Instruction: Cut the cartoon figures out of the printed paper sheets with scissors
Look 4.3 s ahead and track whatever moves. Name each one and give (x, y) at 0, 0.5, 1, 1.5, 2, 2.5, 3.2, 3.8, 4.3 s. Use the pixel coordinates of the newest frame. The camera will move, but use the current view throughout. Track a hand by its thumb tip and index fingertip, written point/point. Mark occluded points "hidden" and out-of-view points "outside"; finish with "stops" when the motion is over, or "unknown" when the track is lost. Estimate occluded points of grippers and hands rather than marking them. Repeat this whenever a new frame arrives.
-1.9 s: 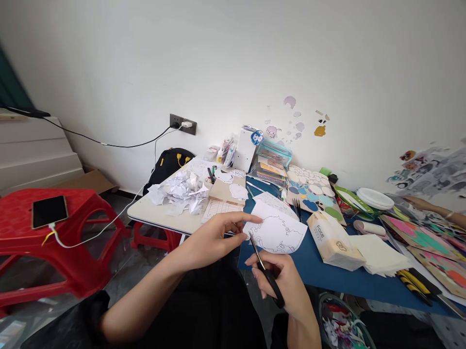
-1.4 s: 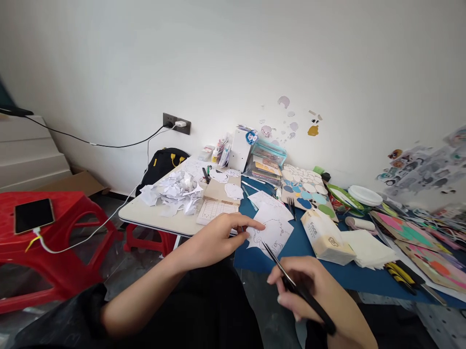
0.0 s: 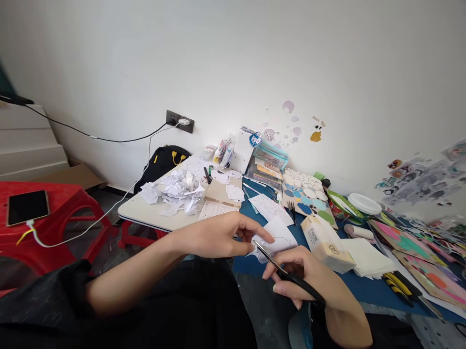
black-handled scissors: (287, 275) (285, 277) (287, 278) (283, 262) (275, 268) (284, 250) (283, 239) stops
white sheet printed with cartoon figures: (275, 238) (271, 241) (265, 253) (272, 231) (282, 237) (286, 230) (273, 217) (269, 210) (269, 210)
small cut-out paper figure: hidden hidden hidden (232, 219) (247, 228) (265, 217) (265, 210) hidden hidden
left hand: (255, 249)/(275, 244) (252, 249)/(275, 248) (248, 249)/(278, 262) (252, 216)/(248, 220) (270, 224)/(268, 233) (277, 220)/(276, 227) (278, 217)/(275, 223) (238, 187)/(236, 185) (249, 195)/(246, 192)
right hand: (269, 289)/(266, 286) (268, 284)/(264, 285) (274, 290)/(267, 290) (266, 255)/(262, 255) (261, 261)/(256, 258) (270, 244)/(268, 243) (272, 236)/(270, 236) (274, 231)/(270, 234) (276, 232)/(272, 235)

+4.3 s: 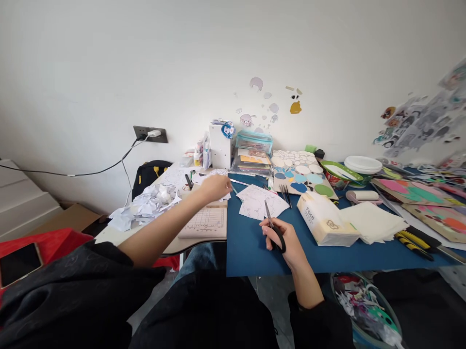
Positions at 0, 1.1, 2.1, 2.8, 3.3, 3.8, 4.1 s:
black-handled scissors: (273, 230) (283, 242) (264, 270) (242, 293) (236, 295) (237, 290) (242, 294)
white sheet printed with cartoon figures: (253, 204) (259, 195) (224, 214) (198, 223) (203, 227) (198, 228) (199, 231)
left hand: (232, 192)/(230, 189) (251, 180)/(248, 189) (208, 224)/(211, 219) (212, 241)/(211, 220) (216, 245)/(216, 225) (212, 248)/(211, 226) (211, 253)/(214, 230)
right hand: (262, 226)/(261, 230) (273, 229)/(270, 225) (252, 254)/(251, 232) (221, 301)/(222, 282) (214, 293)/(217, 282) (218, 282)/(214, 279) (226, 292)/(214, 286)

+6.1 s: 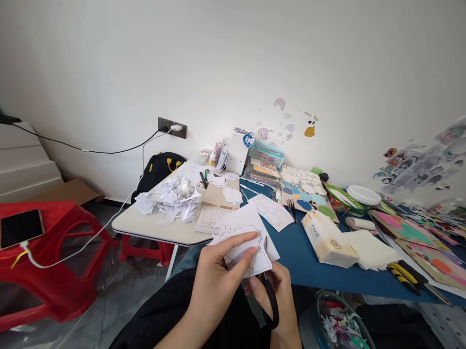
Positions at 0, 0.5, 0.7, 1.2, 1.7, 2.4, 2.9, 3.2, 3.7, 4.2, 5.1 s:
white sheet printed with cartoon figures: (245, 238) (246, 242) (245, 243) (244, 244) (240, 245) (239, 254) (237, 258) (237, 259) (235, 261) (233, 268) (235, 255)
left hand: (256, 250)/(258, 237) (258, 253)/(262, 240) (258, 254)/(262, 241) (255, 256)/(260, 245) (253, 246)/(258, 243) (249, 256)/(256, 234) (246, 257)/(254, 231) (246, 252)/(253, 230) (243, 245)/(248, 227) (243, 253)/(252, 233) (244, 242)/(226, 257)
right hand: (246, 275)/(248, 278) (251, 273)/(249, 281) (252, 274)/(248, 275) (252, 277)/(250, 280) (251, 276)/(245, 278) (250, 288)/(248, 289) (248, 289)/(246, 290) (248, 285)/(246, 288) (248, 286)/(246, 288) (247, 290)/(254, 296) (249, 285)/(246, 281)

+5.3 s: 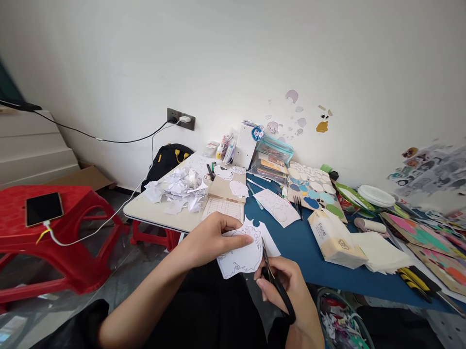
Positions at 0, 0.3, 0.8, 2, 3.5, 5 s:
black-handled scissors: (272, 277) (274, 277) (274, 276) (285, 295) (281, 279) (261, 267)
white sheet printed with cartoon figures: (241, 249) (241, 249) (243, 249) (256, 276) (248, 257) (239, 221)
left hand: (254, 239)/(227, 245) (258, 237)/(235, 244) (260, 237)/(231, 237) (271, 246)/(258, 253) (270, 240)/(261, 249) (264, 228)/(261, 228)
right hand: (255, 279)/(255, 282) (255, 278)/(256, 281) (258, 276)/(260, 280) (252, 279)/(254, 283) (265, 278)/(271, 288) (254, 254)/(251, 248)

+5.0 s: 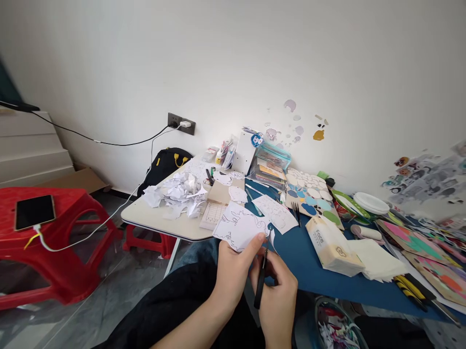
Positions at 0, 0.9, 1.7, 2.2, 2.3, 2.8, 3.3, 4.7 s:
black-handled scissors: (261, 274) (271, 290) (270, 290) (270, 286) (270, 287) (269, 286) (273, 288) (269, 292)
white sheet printed with cartoon figures: (240, 227) (243, 228) (240, 230) (239, 232) (239, 233) (238, 233) (240, 237) (247, 226)
left hand: (265, 234)/(261, 234) (269, 245)/(260, 260) (266, 247)/(258, 253) (269, 250)/(260, 250) (268, 251)/(260, 246) (262, 239)/(255, 237) (266, 246)/(257, 244) (256, 245)/(253, 254)
right hand: (254, 261)/(251, 255) (253, 279)/(252, 284) (254, 284)/(248, 282) (256, 283)/(248, 281) (255, 284)/(246, 281) (254, 284)/(247, 282) (255, 282)/(250, 282) (257, 290)/(245, 285)

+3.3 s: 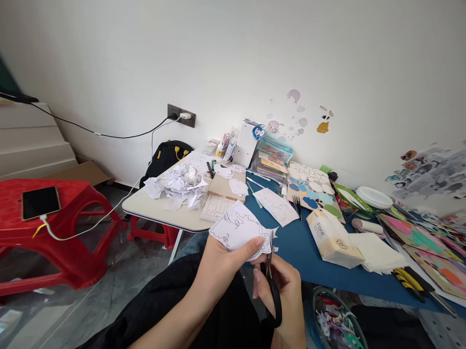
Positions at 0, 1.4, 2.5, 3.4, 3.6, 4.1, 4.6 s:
black-handled scissors: (271, 278) (267, 282) (268, 282) (274, 282) (275, 274) (289, 232) (293, 235)
white sheet printed with cartoon figures: (239, 228) (246, 217) (242, 232) (246, 238) (251, 230) (272, 200) (265, 214)
curved white paper offcut: hidden hidden hidden hidden hidden (270, 231) (264, 258)
left hand: (264, 237)/(255, 235) (255, 237)/(251, 245) (254, 239)/(252, 240) (262, 243)/(259, 240) (265, 235)/(263, 232) (283, 206)/(279, 205) (275, 216)/(273, 216)
right hand: (253, 272)/(249, 272) (255, 279)/(244, 275) (249, 280)/(243, 276) (255, 278)/(258, 286) (261, 267)/(259, 273) (279, 226)/(279, 229) (287, 222)/(283, 230)

